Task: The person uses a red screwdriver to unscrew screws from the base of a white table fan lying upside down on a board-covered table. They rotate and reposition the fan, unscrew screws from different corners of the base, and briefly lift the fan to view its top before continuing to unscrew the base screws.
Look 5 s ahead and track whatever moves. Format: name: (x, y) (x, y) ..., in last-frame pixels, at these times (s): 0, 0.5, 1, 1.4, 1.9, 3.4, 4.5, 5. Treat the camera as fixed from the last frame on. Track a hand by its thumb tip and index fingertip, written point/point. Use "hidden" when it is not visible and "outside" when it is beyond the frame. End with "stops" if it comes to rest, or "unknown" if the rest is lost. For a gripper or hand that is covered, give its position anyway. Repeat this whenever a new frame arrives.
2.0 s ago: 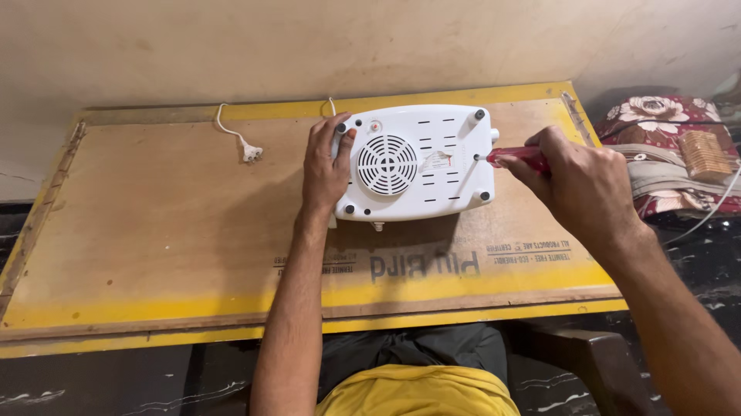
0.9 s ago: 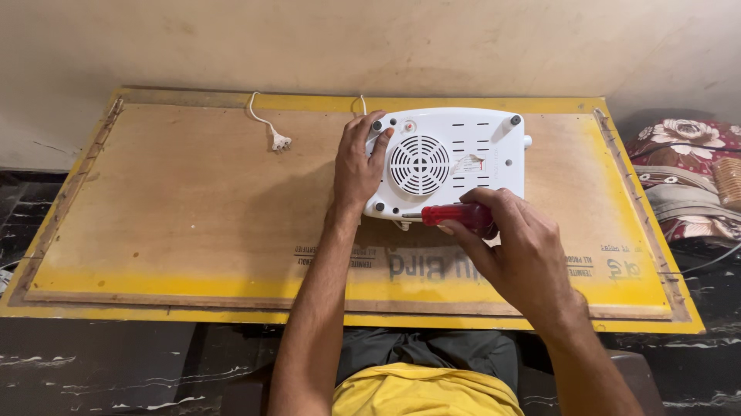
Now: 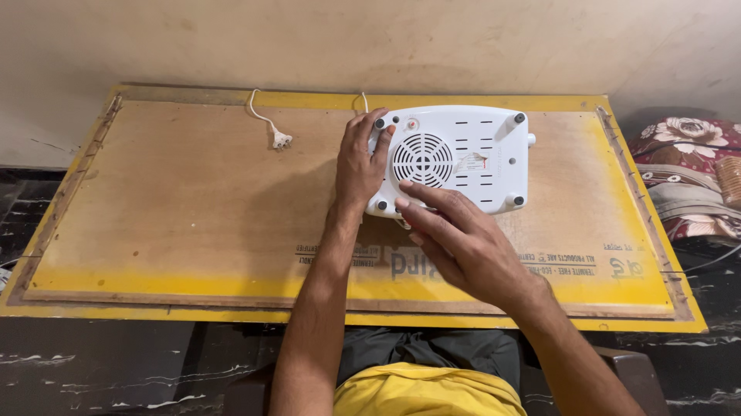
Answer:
red-handled screwdriver: (417, 223) (426, 215) (413, 214) (418, 218) (415, 227) (406, 229) (407, 236) (414, 228)
right hand: (412, 238)/(398, 199) (419, 226)/(406, 196) (433, 227)/(407, 202) (411, 240)/(413, 199) (422, 246)/(414, 219) (390, 262)/(385, 234) (415, 247)/(400, 220) (394, 253)/(393, 224)

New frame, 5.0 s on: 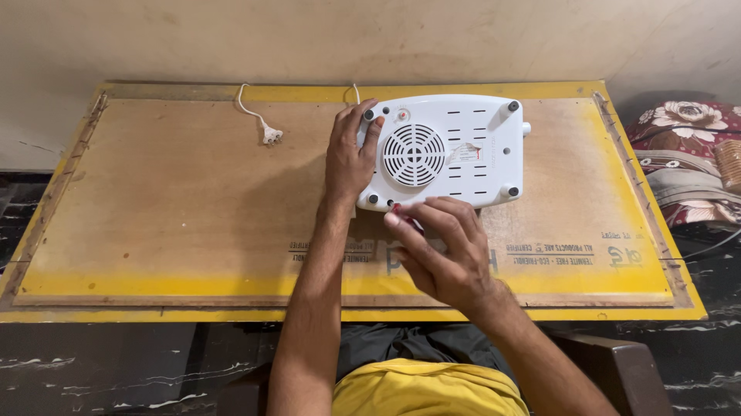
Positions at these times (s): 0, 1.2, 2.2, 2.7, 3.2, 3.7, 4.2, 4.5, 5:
red-handled screwdriver: (409, 222) (409, 213) (410, 229) (411, 237) (468, 226) (435, 221) (413, 228) (431, 202) (413, 211)
right hand: (389, 248)/(387, 219) (394, 222)/(413, 194) (394, 204)/(411, 194) (400, 250)/(388, 220) (475, 244)/(498, 212) (433, 238)/(439, 201) (415, 242)/(407, 205) (435, 212)/(430, 173) (412, 227)/(412, 201)

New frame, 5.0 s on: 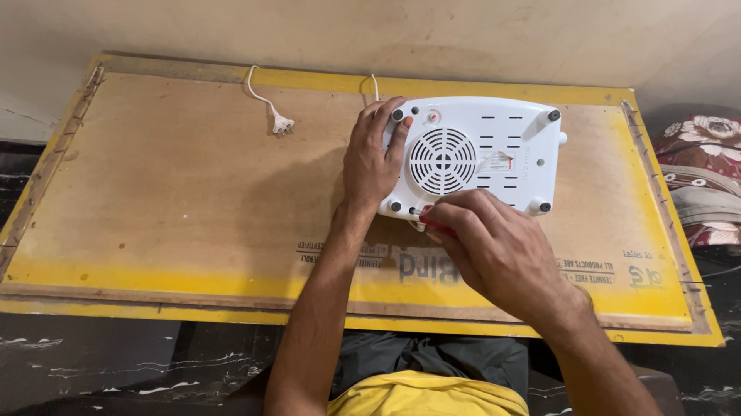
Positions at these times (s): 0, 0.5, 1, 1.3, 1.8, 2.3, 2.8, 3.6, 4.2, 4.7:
red-handled screwdriver: (433, 220) (446, 225) (431, 225) (432, 222) (431, 235) (427, 232) (428, 230) (422, 231) (416, 230) (425, 240)
right hand: (430, 236)/(433, 209) (438, 251)/(421, 217) (450, 250)/(425, 202) (422, 249)/(415, 219) (428, 261)/(430, 233) (436, 254)/(426, 217) (420, 259)/(412, 226) (408, 259)/(408, 228) (400, 255)/(411, 225) (415, 256)/(425, 225)

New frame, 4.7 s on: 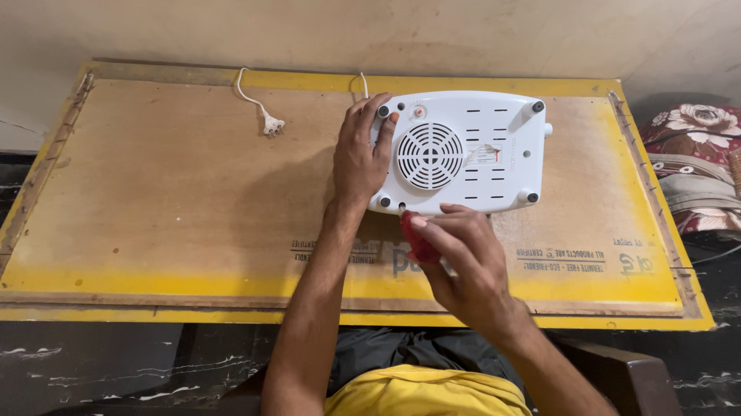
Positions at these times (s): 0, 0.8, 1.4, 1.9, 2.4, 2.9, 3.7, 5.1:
red-handled screwdriver: (417, 235) (417, 229) (527, 191) (508, 157) (481, 153) (443, 150) (411, 145) (421, 134)
white table fan with vented base: (457, 153) (456, 153) (457, 153) (460, 166) (463, 169) (463, 170) (460, 169) (454, 165)
left hand: (393, 116)/(387, 96) (394, 115)/(387, 95) (395, 116)/(389, 96) (397, 133)/(389, 110) (400, 143)/(393, 118) (400, 142)/(393, 117) (397, 139)/(390, 114) (394, 132)/(387, 109)
right hand: (408, 251)/(416, 220) (408, 261)/(413, 227) (571, 215)/(614, 204) (537, 174)/(584, 159) (495, 175)/(540, 152) (436, 171)/(467, 140) (408, 173)/(405, 144) (415, 149)/(426, 114)

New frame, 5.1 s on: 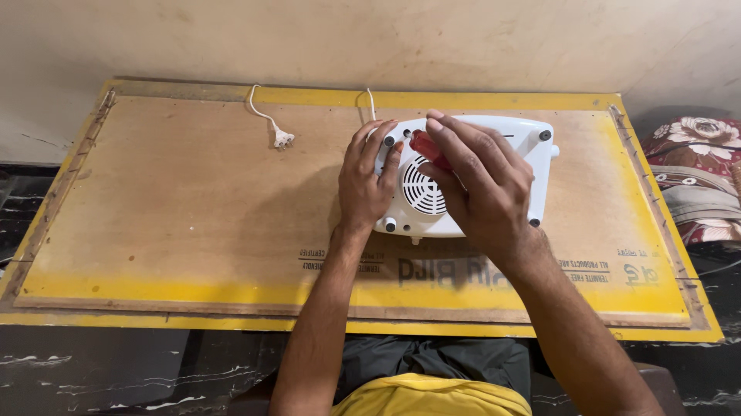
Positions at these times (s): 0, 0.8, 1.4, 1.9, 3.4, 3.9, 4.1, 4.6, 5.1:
red-handled screwdriver: (426, 147) (430, 113) (424, 110) (435, 104) hidden hidden hidden hidden hidden
left hand: (400, 145)/(394, 123) (396, 131)/(392, 110) (395, 131)/(391, 110) (393, 132)/(389, 111) (390, 130)/(385, 112) (386, 135)/(382, 116) stops
right hand: (420, 161)/(430, 128) (414, 117)/(406, 88) (401, 117)/(400, 81) (398, 105)/(416, 79) (423, 125)/(425, 96) (410, 130)/(370, 102) (411, 129)/(388, 110) (416, 130)/(400, 107) (406, 126)/(382, 96)

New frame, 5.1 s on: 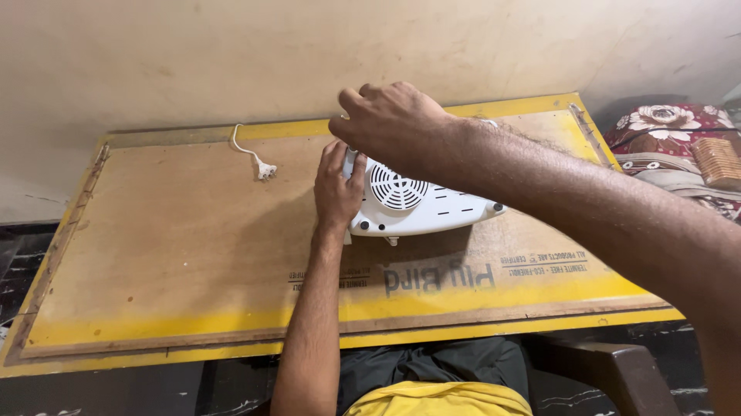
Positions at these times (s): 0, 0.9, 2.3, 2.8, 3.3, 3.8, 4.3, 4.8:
red-handled screwdriver: hidden hidden (553, 226) (537, 250) (537, 250) (537, 250) (524, 248) (549, 217)
right hand: (377, 146)/(351, 122) (369, 132)/(372, 123) (544, 223)/(553, 220) (499, 230)/(516, 201) (484, 214)/(487, 201) (483, 216)/(487, 202) (507, 268)/(519, 234) (540, 214)/(554, 190)

